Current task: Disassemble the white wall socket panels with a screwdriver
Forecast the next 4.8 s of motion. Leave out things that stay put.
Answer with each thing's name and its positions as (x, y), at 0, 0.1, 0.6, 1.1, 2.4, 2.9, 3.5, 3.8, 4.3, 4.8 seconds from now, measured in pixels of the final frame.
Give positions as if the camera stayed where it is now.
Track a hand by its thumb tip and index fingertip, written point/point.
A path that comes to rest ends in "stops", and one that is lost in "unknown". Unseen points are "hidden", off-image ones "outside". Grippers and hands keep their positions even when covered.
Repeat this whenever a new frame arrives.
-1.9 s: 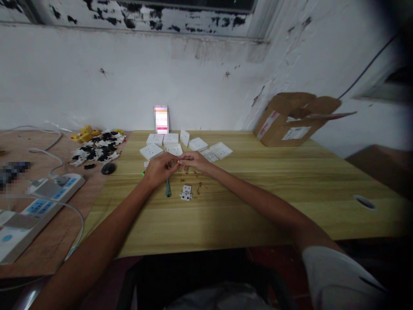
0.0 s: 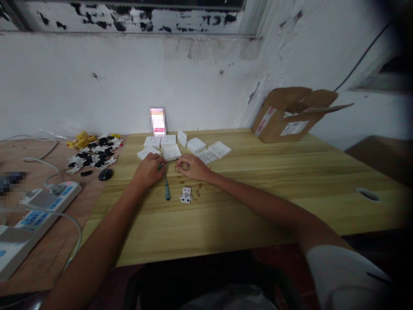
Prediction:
left hand: (165, 166)/(167, 165) (164, 165)/(166, 164) (163, 164)/(162, 164) (161, 164)/(161, 165) (160, 162)/(160, 161) (158, 161)/(162, 161) (158, 164)/(161, 164) (160, 164)/(161, 164) (161, 165)/(161, 165) (157, 160)/(155, 161)

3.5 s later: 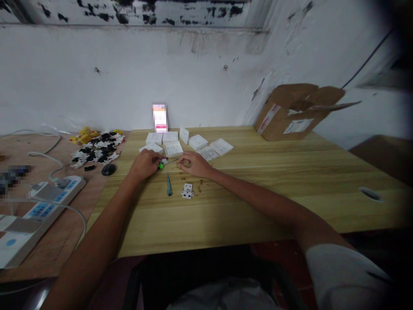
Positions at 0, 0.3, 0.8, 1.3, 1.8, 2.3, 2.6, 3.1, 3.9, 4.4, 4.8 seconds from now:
left hand: (159, 161)/(163, 160) (162, 160)/(163, 161) (163, 161)/(163, 161) (159, 156)/(157, 157) (160, 157)/(157, 159) (164, 160)/(162, 162) (161, 158)/(161, 159) (161, 167)/(165, 167) (163, 165)/(163, 167) (164, 166)/(166, 168) (159, 164)/(162, 164)

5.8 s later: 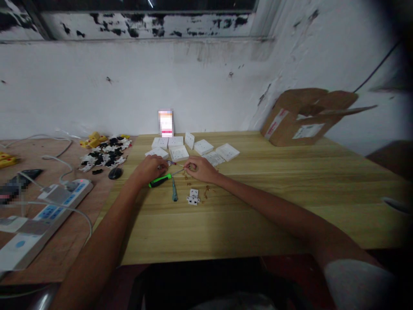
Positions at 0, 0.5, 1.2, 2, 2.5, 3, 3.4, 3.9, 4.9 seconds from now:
left hand: (165, 169)/(168, 168) (165, 169)/(168, 170) (182, 169)/(183, 168) stops

